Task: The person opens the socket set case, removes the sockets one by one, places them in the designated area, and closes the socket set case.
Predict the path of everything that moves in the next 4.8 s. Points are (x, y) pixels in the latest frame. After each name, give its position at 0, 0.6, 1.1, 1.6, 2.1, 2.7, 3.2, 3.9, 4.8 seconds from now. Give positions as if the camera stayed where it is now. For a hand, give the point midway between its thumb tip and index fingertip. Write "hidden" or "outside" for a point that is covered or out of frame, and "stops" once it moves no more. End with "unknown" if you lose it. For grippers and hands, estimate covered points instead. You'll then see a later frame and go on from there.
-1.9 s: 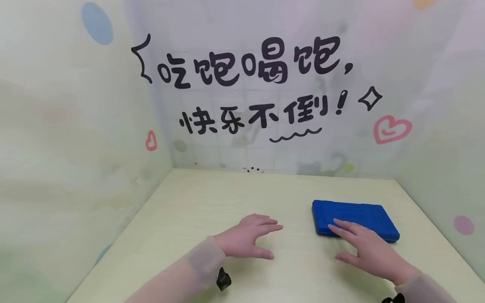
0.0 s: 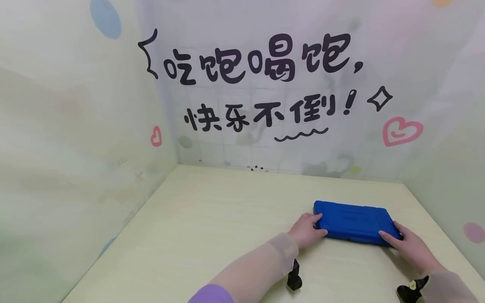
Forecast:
blue plastic socket case: (356, 222) (338, 220) (318, 218) (301, 216) (291, 218) (290, 219) (289, 222) stops
left hand: (318, 222) (302, 218) (282, 216) (264, 216) (253, 218) (254, 220) (253, 223) (264, 228) (263, 226)
right hand: (381, 224) (361, 222) (340, 221) (321, 220) (311, 222) (313, 224) (312, 227) (311, 229) (296, 228)

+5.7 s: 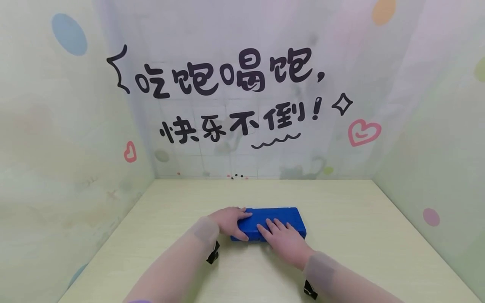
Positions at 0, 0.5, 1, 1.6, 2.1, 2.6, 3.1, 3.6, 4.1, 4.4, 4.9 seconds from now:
left hand: (244, 226) (244, 225) (244, 224) (243, 229) (243, 232) (242, 235) (241, 234) (237, 230) (234, 257) (238, 263) (240, 267)
right hand: (257, 236) (258, 231) (257, 230) (255, 240) (261, 245) (263, 246) (262, 241) (262, 232) (264, 232) (266, 224) (265, 200)

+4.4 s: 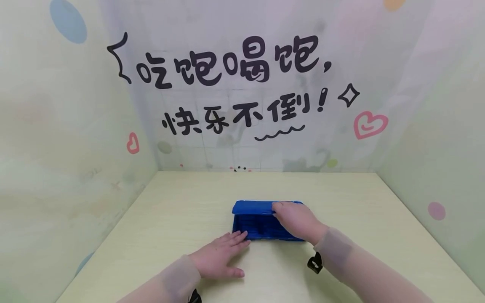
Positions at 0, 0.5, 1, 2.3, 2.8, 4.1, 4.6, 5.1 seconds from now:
left hand: (241, 255) (243, 259) (243, 268) (247, 279) (247, 280) (246, 282) (240, 239) (241, 237)
right hand: (269, 217) (268, 193) (264, 179) (270, 186) (268, 190) (299, 245) unknown

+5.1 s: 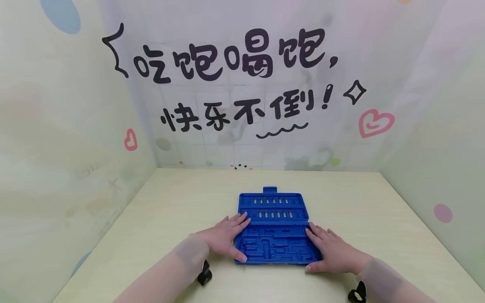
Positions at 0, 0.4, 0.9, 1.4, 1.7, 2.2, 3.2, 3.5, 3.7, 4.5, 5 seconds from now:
small silver bit socket: (287, 201) (287, 201) (287, 201) (287, 201) (287, 201) (287, 205) (287, 205) (288, 203) (288, 203) (287, 203) (299, 193)

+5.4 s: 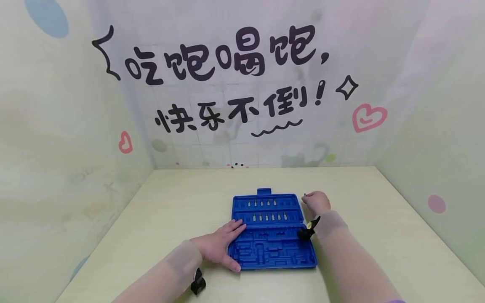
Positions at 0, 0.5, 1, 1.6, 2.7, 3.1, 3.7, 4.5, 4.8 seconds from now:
small silver bit socket: (305, 194) (304, 198) (307, 203) stops
right hand: (297, 199) (297, 202) (300, 203) (303, 204) (302, 205) (302, 204) (301, 190) (270, 200) (269, 203)

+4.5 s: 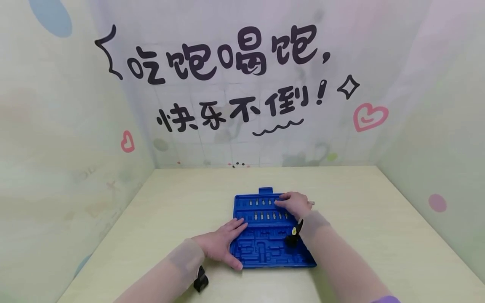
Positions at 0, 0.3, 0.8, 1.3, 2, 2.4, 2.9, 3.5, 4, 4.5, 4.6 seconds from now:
small silver bit socket: (276, 201) (276, 201) (276, 202) (277, 202) (276, 200) (276, 199) (276, 200) (292, 188) (310, 200) (312, 206) (312, 207)
right hand: (271, 199) (270, 202) (269, 203) (270, 203) (269, 202) (270, 202) (270, 201) (285, 190) (304, 201) (305, 208) (305, 208)

